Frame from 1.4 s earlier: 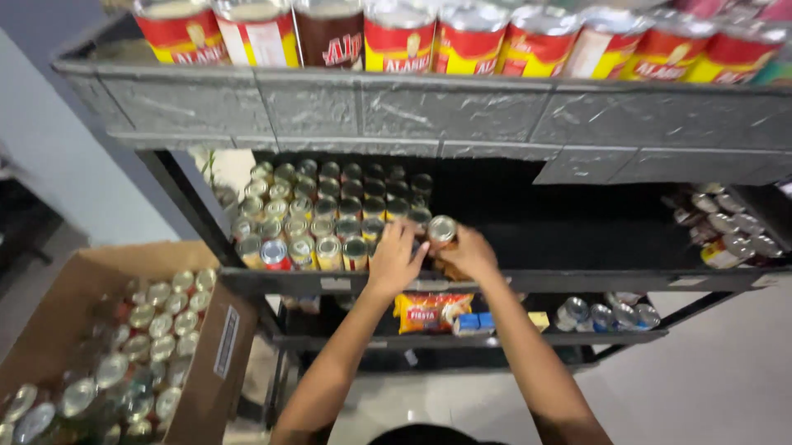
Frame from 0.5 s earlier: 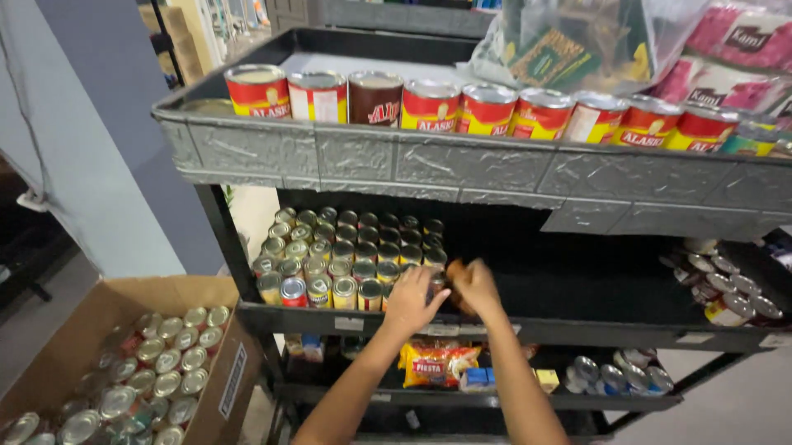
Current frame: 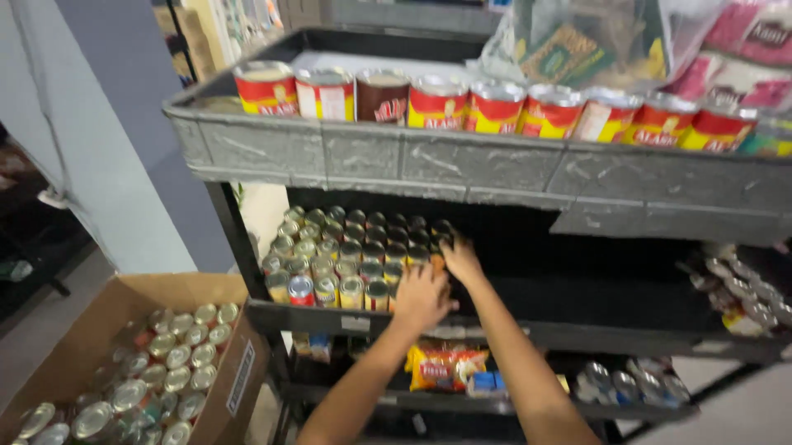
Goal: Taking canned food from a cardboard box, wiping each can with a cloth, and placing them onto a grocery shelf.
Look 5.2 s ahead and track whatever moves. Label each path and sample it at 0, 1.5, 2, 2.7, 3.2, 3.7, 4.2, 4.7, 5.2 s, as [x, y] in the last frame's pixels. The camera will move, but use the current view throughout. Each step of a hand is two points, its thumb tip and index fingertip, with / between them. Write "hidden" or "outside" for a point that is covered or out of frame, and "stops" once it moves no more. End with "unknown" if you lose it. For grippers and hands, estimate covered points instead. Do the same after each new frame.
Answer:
orange-brown cloth: [438, 262] [427, 290] [378, 408] outside [190, 428] [190, 419] [121, 443] outside outside
green-labelled can: [93, 423] [93, 423] [93, 423] [93, 423] [93, 423] outside outside outside outside
left hand: [453, 306]/[444, 279] [443, 317]/[433, 287] [390, 438]/[353, 408] outside [136, 435]/[135, 423] [109, 429]/[115, 404] outside/[106, 423] outside/[85, 434] outside
right hand: [444, 241]/[447, 229] [463, 291]/[468, 269] [386, 398]/[380, 382] outside/[209, 423] [185, 418]/[191, 396] [189, 401]/[207, 385] [123, 443]/[143, 423] outside/[144, 416] outside/[77, 437]

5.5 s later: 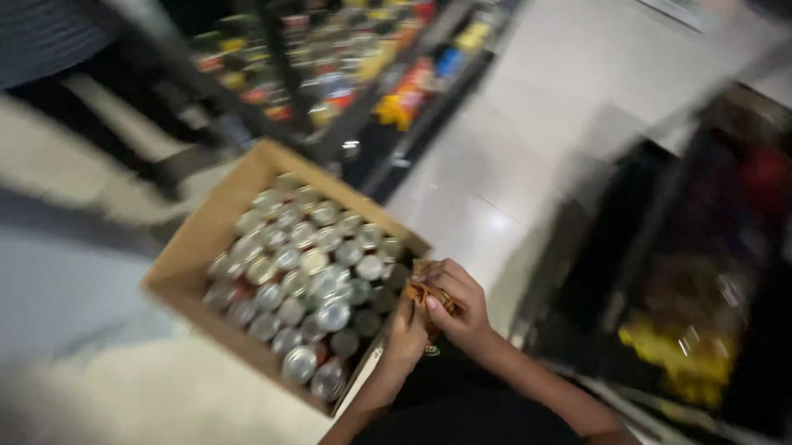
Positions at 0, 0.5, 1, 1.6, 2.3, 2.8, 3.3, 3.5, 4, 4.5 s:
orange-brown cloth: [427, 297] [489, 277] [445, 276] [350, 254] [370, 275] [416, 254] [522, 200] [529, 182] [518, 67] outside
green-labelled can: [428, 336] [429, 320] [430, 300] [368, 305] [335, 288] [425, 296] [503, 181] [538, 150] [532, 17] outside
left hand: [423, 299]/[427, 285] [481, 293]/[479, 266] [444, 296]/[424, 271] [358, 285]/[351, 270] [309, 292]/[322, 265] [385, 265]/[410, 245] [515, 182]/[492, 174] [539, 162]/[486, 154] [507, 36]/[490, 37] outside
right hand: [428, 296]/[427, 286] [500, 282]/[492, 271] [458, 266]/[454, 276] [354, 239]/[361, 242] [376, 322]/[353, 319] [408, 263]/[397, 252] [528, 190]/[515, 167] [535, 182]/[506, 160] [526, 63]/[503, 65] outside/[497, 0]

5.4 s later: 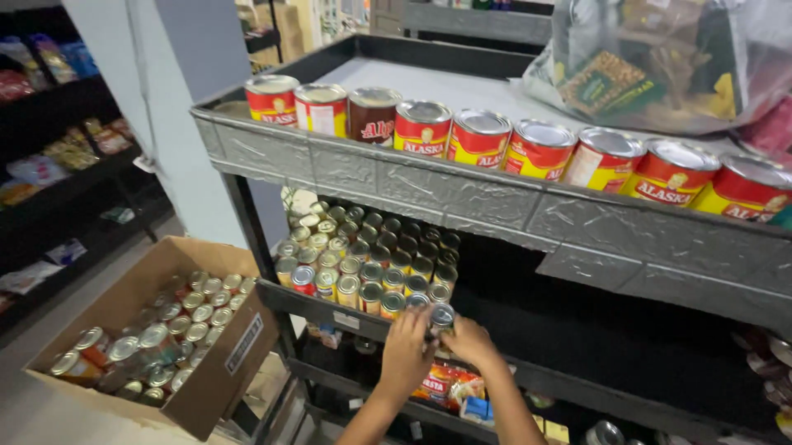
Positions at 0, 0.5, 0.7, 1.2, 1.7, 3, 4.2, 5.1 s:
orange-brown cloth: [465, 377] [456, 355] [400, 387] [269, 424] [211, 371] [183, 334] [195, 384] [194, 352]
left hand: [434, 341]/[428, 304] [418, 388]/[409, 342] [371, 416]/[357, 391] outside [120, 443]/[113, 432] [181, 359]/[207, 334] [188, 352]/[203, 343] [132, 403]/[157, 365]
right hand: [434, 335]/[447, 322] [432, 353]/[454, 329] [390, 389]/[405, 373] [271, 407]/[282, 396] [210, 367]/[225, 353] [187, 331]/[192, 320] [200, 364]/[217, 331] [143, 400]/[158, 366]

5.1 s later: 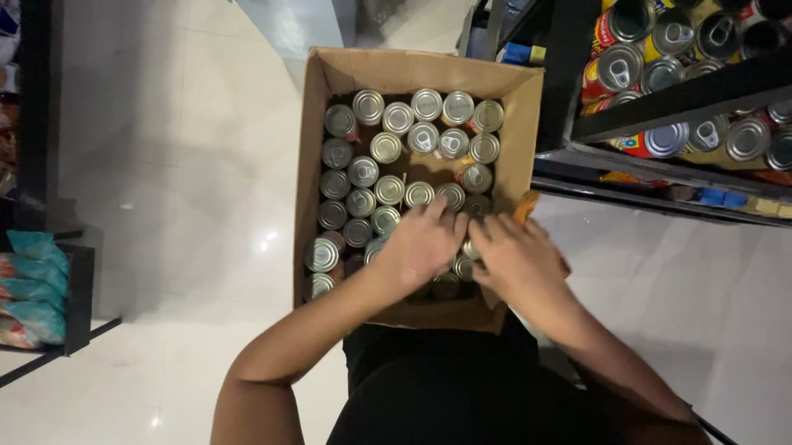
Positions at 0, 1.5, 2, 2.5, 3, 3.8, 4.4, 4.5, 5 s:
orange-brown cloth: [530, 210] [487, 149] [586, 231] [552, 261] [619, 293] outside outside outside outside
pink and purple Bingo can: hidden [442, 197] [518, 216] [505, 252] [548, 303] outside outside outside outside
yellow-labelled can with gold lid: hidden [420, 196] [410, 250] [440, 262] [440, 235] stops
small can with ridged lid: [474, 245] [478, 229] [478, 229] [478, 229] [478, 229] [478, 229] hidden hidden hidden
left hand: [441, 260]/[457, 219] [418, 213]/[416, 184] [400, 287]/[414, 229] [443, 294]/[448, 255] [567, 332]/[559, 236] outside outside outside outside
right hand: [481, 270]/[476, 228] [458, 226]/[451, 185] [537, 248]/[563, 195] [516, 278]/[525, 230] [592, 285]/[643, 275] outside outside outside outside

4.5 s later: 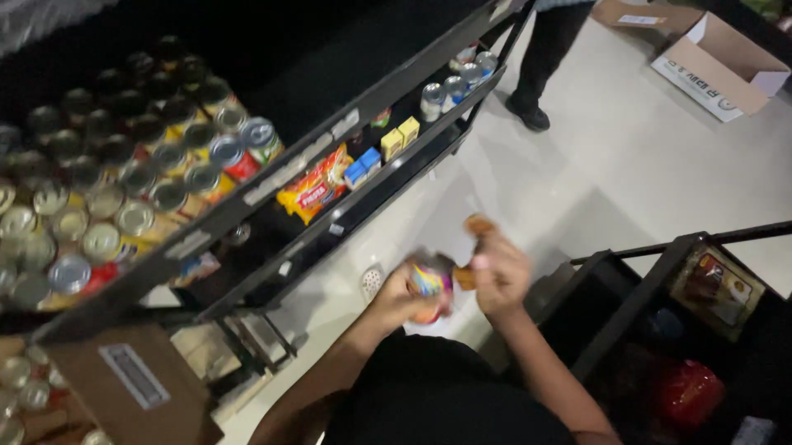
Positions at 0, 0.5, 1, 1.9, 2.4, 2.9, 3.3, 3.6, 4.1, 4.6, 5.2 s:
orange-brown cloth: [474, 250] [493, 138] [440, 81] [407, 163] [488, 96] [471, 101] [462, 105] [461, 101] [462, 93] [405, 119] [295, 74]
pink and purple Bingo can: [428, 290] [450, 131] [450, 143] [409, 162] [460, 145] [458, 140] [455, 144] [460, 143] [427, 134] [380, 157] [267, 72]
left hand: [451, 307]/[449, 262] [441, 122]/[459, 141] [453, 131]/[444, 116] [444, 156]/[395, 147] [481, 147]/[458, 129] [473, 139]/[443, 120] [474, 153]/[437, 124] [482, 154]/[429, 116] [417, 116]/[407, 122] [354, 154]/[378, 148] [256, 110]/[233, 100]
right hand: [461, 260]/[473, 271] [446, 175]/[438, 158] [444, 78]/[431, 102] [406, 186]/[401, 157] [487, 94]/[469, 98] [473, 106]/[457, 112] [463, 106]/[452, 112] [462, 120]/[456, 124] [468, 97]/[451, 98] [394, 161]/[385, 159] [275, 100]/[269, 57]

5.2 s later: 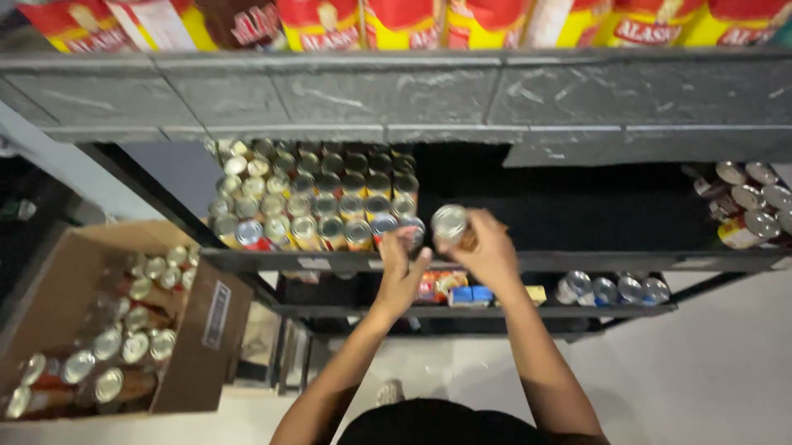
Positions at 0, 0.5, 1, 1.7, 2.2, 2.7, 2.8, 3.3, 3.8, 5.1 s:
orange-brown cloth: [468, 240] [453, 223] [412, 259] [246, 358] [120, 376] [66, 339] [76, 342] [52, 340] [139, 367] outside
pink and purple Bingo can: [449, 227] [439, 204] [439, 222] stops
yellow-labelled can with gold lid: [118, 384] [118, 384] [118, 384] [118, 384] [107, 397] [95, 412] [65, 413] [54, 430] [70, 407] outside
orange-labelled can: [40, 370] [40, 370] [40, 370] [40, 370] [40, 370] [40, 370] [40, 370] [17, 362] [117, 390] hidden
left hand: [422, 250]/[413, 231] [438, 236]/[431, 207] [394, 280]/[383, 260] [199, 414]/[183, 410] [146, 414]/[97, 405] [119, 422]/[85, 398] [97, 416]/[57, 398] [25, 428]/[52, 407] [40, 389]/[88, 368] outside/[504, 399]
right hand: [440, 248]/[458, 217] [439, 223]/[446, 200] [394, 257]/[399, 250] [231, 354]/[232, 343] [104, 373]/[109, 364] [66, 346]/[45, 332] [85, 356]/[44, 345] [52, 357]/[24, 340] [140, 424]/[107, 412] outside

